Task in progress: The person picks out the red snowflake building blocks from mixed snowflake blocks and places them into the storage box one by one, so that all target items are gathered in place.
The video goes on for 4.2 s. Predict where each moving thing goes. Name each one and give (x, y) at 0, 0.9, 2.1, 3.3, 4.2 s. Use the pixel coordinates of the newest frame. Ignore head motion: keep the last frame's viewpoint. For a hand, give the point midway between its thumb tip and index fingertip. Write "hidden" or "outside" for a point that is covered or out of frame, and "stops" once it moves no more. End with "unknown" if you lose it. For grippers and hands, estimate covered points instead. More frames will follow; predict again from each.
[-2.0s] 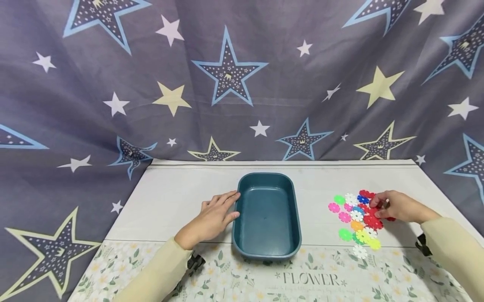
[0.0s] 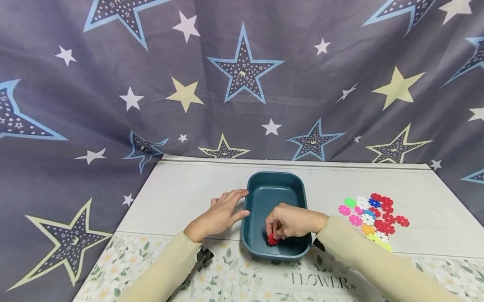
red snowflake block: (272, 240) (284, 245) stops
red snowflake block: (389, 219) (389, 219) (388, 215) (338, 209) (286, 226)
right hand: (269, 235) (278, 235) (376, 214) (331, 212) (279, 222)

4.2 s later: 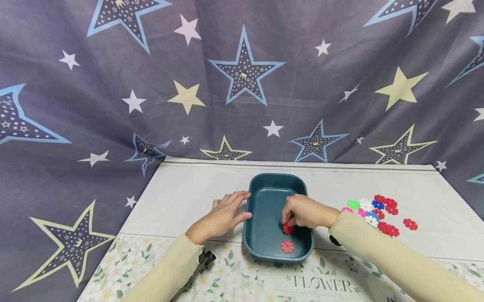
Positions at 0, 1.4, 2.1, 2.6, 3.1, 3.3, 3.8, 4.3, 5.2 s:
red snowflake block: (383, 227) (383, 227) (384, 218) (344, 206) (302, 208) (289, 220) (286, 221) stops
right hand: (281, 224) (367, 213) (375, 223) (341, 207) (296, 206) (284, 215) (282, 216) (293, 197) (282, 239)

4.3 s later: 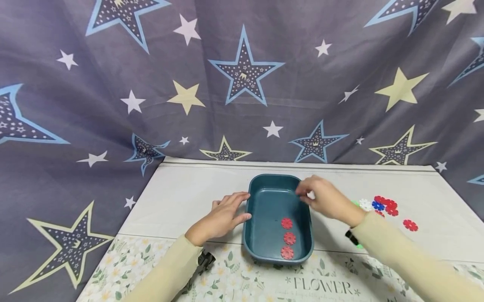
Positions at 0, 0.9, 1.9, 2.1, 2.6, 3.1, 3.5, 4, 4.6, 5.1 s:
red snowflake block: (380, 200) (380, 200) (380, 200) (379, 199) (379, 197) (359, 186) (315, 192) (293, 203) (284, 212) (284, 213)
right hand: (293, 199) (282, 241) (312, 192) (352, 187) (373, 199) (354, 185) (309, 190) (286, 200) (277, 206) (275, 216)

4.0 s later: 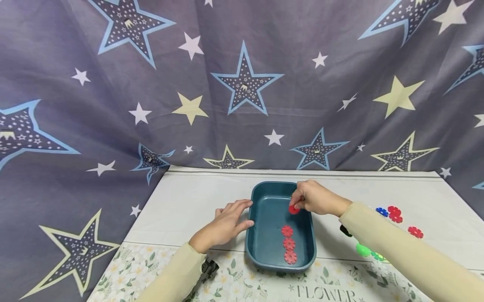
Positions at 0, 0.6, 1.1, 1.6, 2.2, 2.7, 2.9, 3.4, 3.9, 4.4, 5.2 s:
red snowflake block: (294, 209) (285, 218) stops
red snowflake block: (394, 211) (394, 211) (394, 211) (394, 211) (394, 211) (394, 211) (394, 211) (384, 204) (374, 198) (318, 199) (285, 207)
right hand: (287, 206) (279, 212) (277, 222) (291, 208) (291, 218) (365, 197) (379, 205) unknown

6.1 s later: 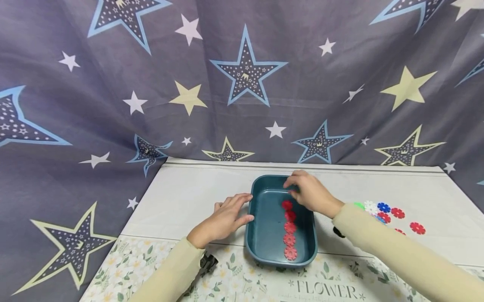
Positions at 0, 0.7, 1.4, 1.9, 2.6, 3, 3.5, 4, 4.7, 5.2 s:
red snowflake block: (417, 228) (417, 228) (417, 228) (404, 220) (334, 207) (278, 241) (268, 254) stops
right hand: (283, 189) (374, 205) (407, 227) (394, 220) (326, 208) (272, 238) (262, 251) (279, 226) (378, 224) (388, 232)

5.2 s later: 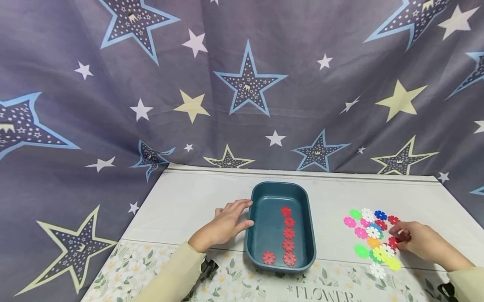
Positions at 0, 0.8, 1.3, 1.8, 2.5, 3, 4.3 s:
red snowflake block: (395, 242) (383, 222) (317, 215) (269, 242) stops
red snowflake block: (393, 220) (393, 220) (393, 220) (393, 220) (393, 220) (393, 220) (368, 206)
right hand: (385, 238) (376, 222) (312, 216) (264, 240) (261, 239) (320, 202) (363, 206)

